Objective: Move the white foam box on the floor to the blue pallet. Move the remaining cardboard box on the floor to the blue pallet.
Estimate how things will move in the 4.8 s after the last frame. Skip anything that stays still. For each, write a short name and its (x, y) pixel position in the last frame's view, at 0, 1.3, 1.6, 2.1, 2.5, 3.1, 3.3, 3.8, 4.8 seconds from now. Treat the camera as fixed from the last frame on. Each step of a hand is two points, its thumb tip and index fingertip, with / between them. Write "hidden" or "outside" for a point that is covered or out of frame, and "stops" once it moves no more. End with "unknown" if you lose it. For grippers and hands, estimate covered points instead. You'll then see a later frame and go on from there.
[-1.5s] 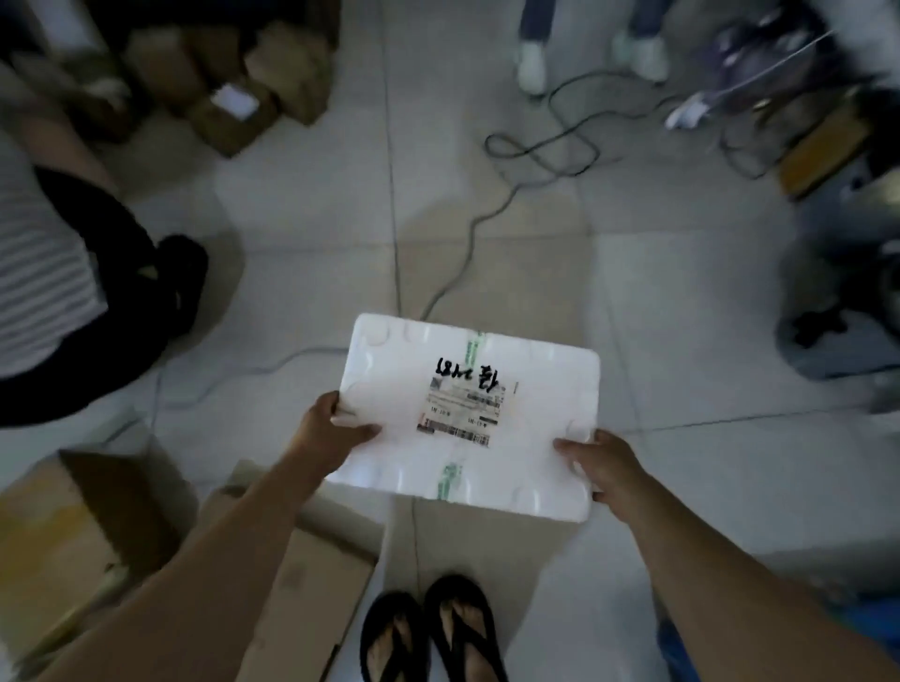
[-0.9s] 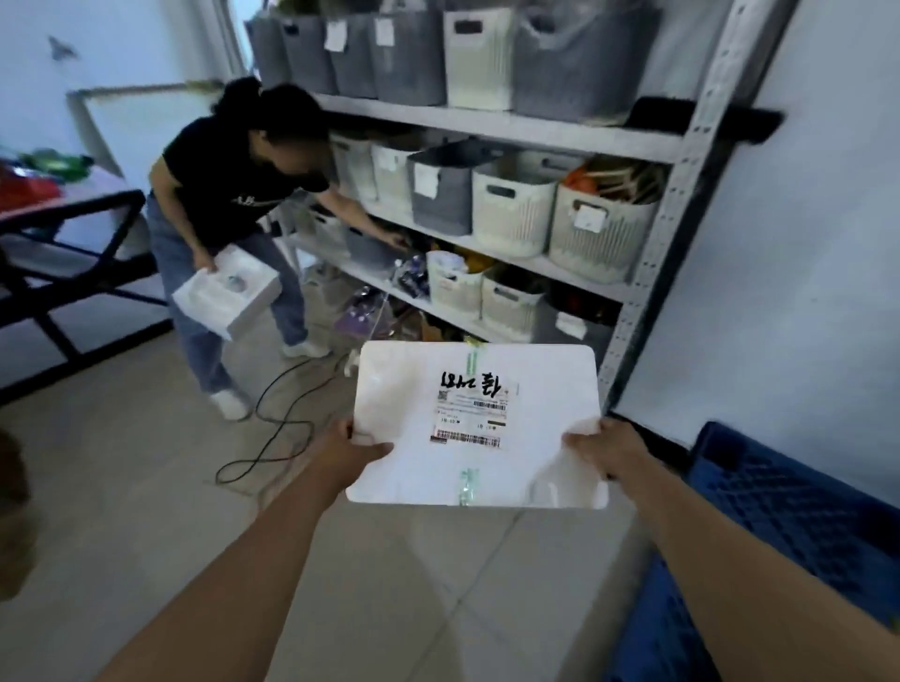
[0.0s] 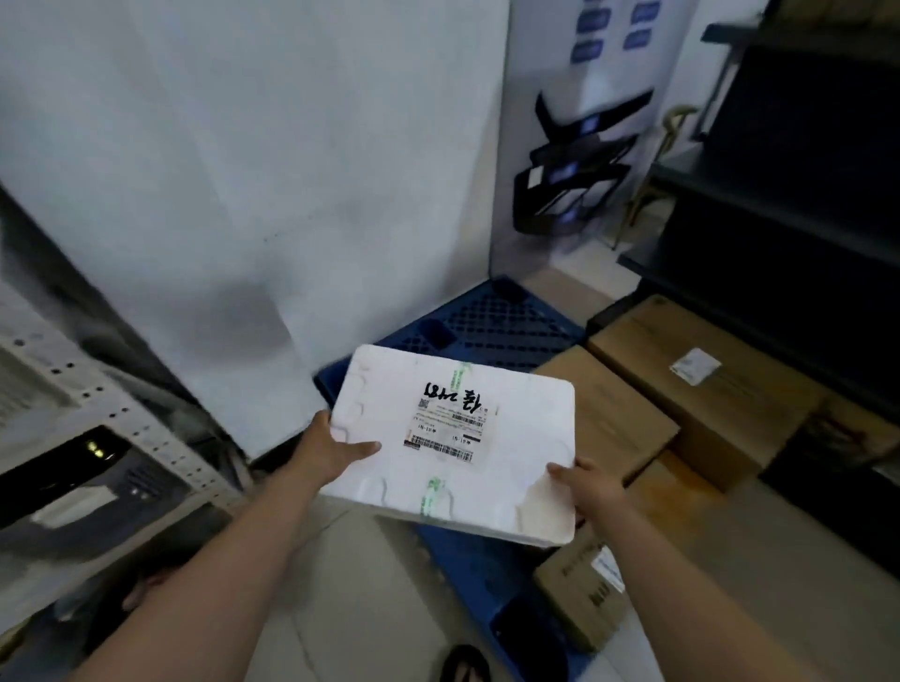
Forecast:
white foam box: (450, 443) (520, 478) (518, 476) (591, 477) stops
left hand: (381, 443)/(343, 417) (483, 440)/(480, 431) (483, 438)/(470, 429) (628, 424)/(621, 417) outside unknown
right hand: (546, 466)/(557, 461) (567, 524)/(568, 529) (576, 520)/(577, 550) (686, 536)/(712, 565) outside unknown

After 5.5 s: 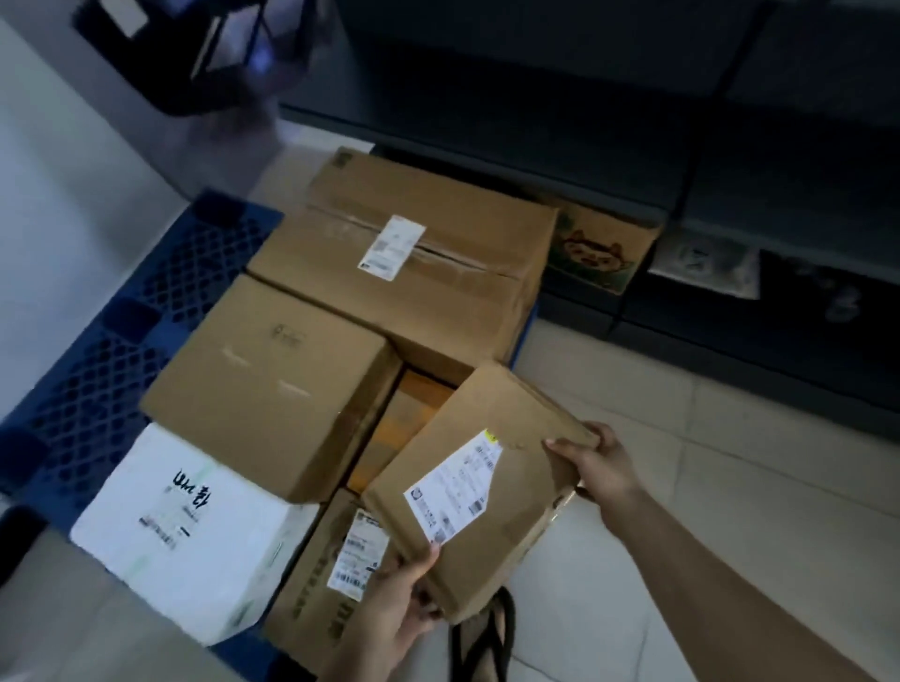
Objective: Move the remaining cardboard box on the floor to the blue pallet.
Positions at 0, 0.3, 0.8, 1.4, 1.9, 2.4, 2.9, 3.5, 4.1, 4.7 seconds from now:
small cardboard box with cut white label: (475, 485) (395, 457) (408, 430) (410, 405) stops
left hand: (445, 550)/(442, 543) (366, 517)/(367, 514) (387, 489)/(382, 507) (775, 321)/(731, 342) unknown
right hand: (544, 439)/(569, 422) (435, 409)/(461, 393) (448, 394)/(473, 396) outside/(890, 400) unknown

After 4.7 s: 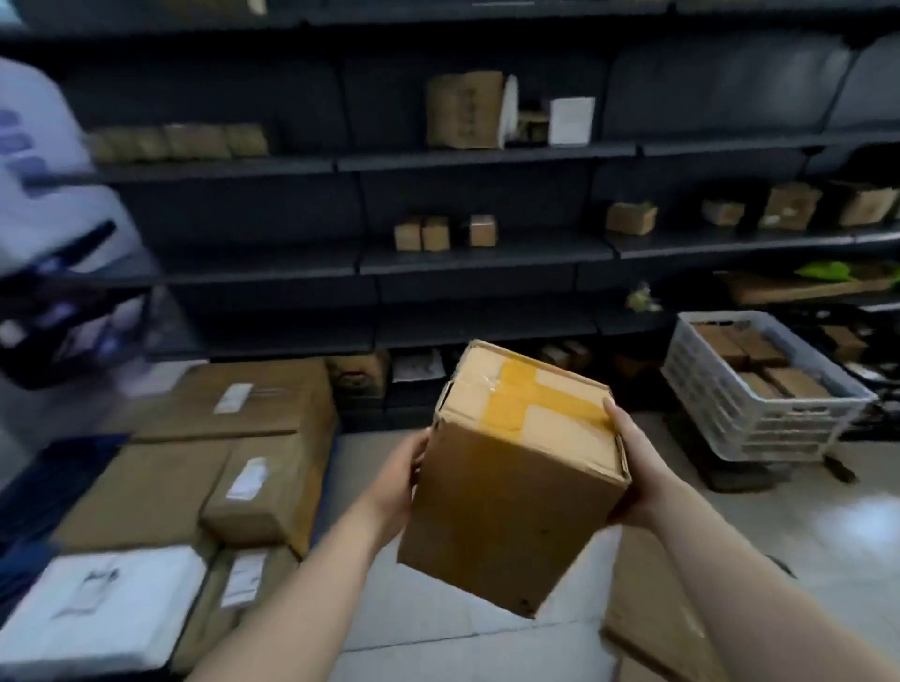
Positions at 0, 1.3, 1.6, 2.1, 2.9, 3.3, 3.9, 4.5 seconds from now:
cardboard box with yellow tape cross: (513, 475) (236, 642) (233, 626) (208, 593) (213, 571) (203, 507) stops
left hand: (430, 431)/(465, 454) (132, 581)/(148, 603) (164, 549)/(164, 571) (194, 534)/(182, 533) (247, 508)/(241, 510) (395, 443)/(386, 451) (682, 563)/(656, 562) (647, 650)/(617, 641)
right hand: (598, 398)/(566, 452) (230, 523)/(239, 531) (245, 537)/(270, 527) (254, 535)/(266, 531) (299, 528)/(302, 534) (454, 464)/(468, 456) outside outside

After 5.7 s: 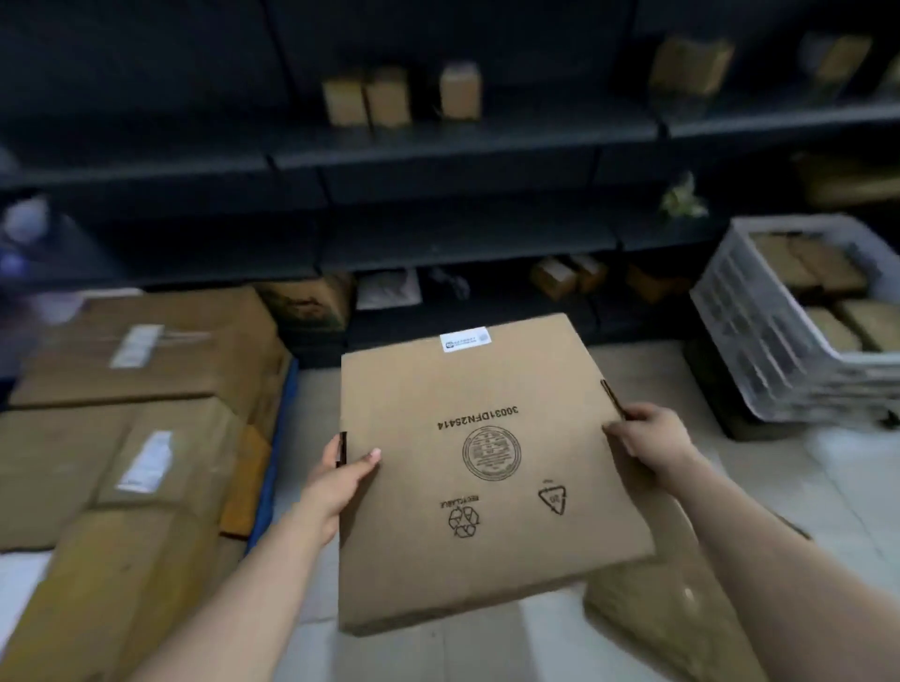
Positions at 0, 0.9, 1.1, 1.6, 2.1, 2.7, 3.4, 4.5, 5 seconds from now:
flat Huawei cardboard box: (485, 464) (52, 204) (15, 239) (36, 280) (124, 332) (172, 335) (172, 338) hidden hidden
left hand: (384, 453)/(364, 429) outside outside outside (94, 366)/(98, 366) (157, 358)/(152, 381) (145, 361)/(140, 375) outside outside
right hand: (605, 429)/(609, 417) (115, 57)/(116, 84) (40, 54)/(80, 124) (42, 159)/(52, 174) (150, 256)/(175, 262) (201, 267)/(213, 258) (195, 279)/(204, 267) outside outside

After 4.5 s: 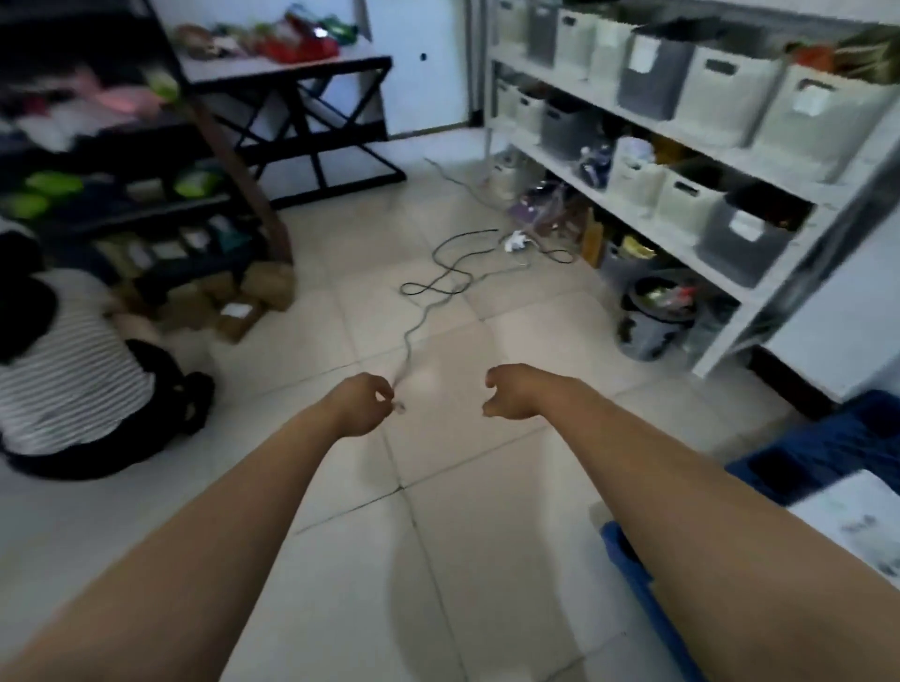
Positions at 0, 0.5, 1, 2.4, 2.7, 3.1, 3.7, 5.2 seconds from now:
left hand: (392, 401)/(392, 397) (21, 585)/(21, 588) outside outside unknown
right hand: (482, 407)/(490, 378) (191, 445)/(205, 431) outside outside unknown

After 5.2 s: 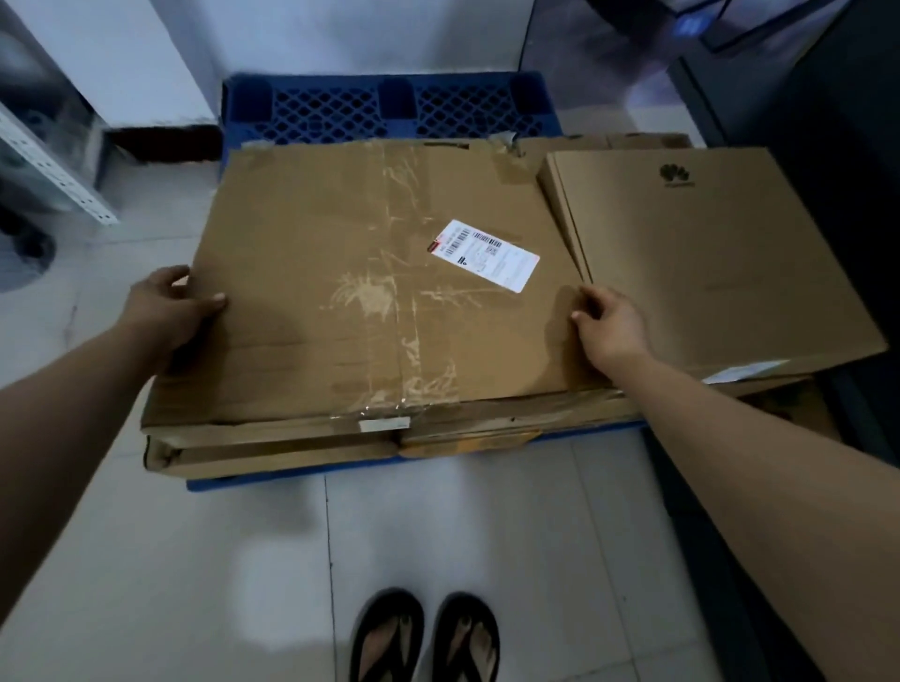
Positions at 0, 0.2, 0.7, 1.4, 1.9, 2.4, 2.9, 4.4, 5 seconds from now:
left hand: (229, 294)/(191, 270) (254, 299)/(212, 277) (245, 335)/(172, 311) (191, 370)/(204, 379) (187, 369)/(191, 393) (185, 370)/(193, 378) (187, 373)/(195, 378) (177, 377)/(184, 380) (152, 407)/(177, 406)
right hand: (575, 308)/(580, 283) (509, 334)/(518, 304) (497, 353)/(515, 303) (460, 441)/(461, 421) (476, 412)/(511, 415) (498, 418)/(495, 406) (498, 414)/(506, 403) (550, 369)/(545, 383) (568, 414)/(539, 418)

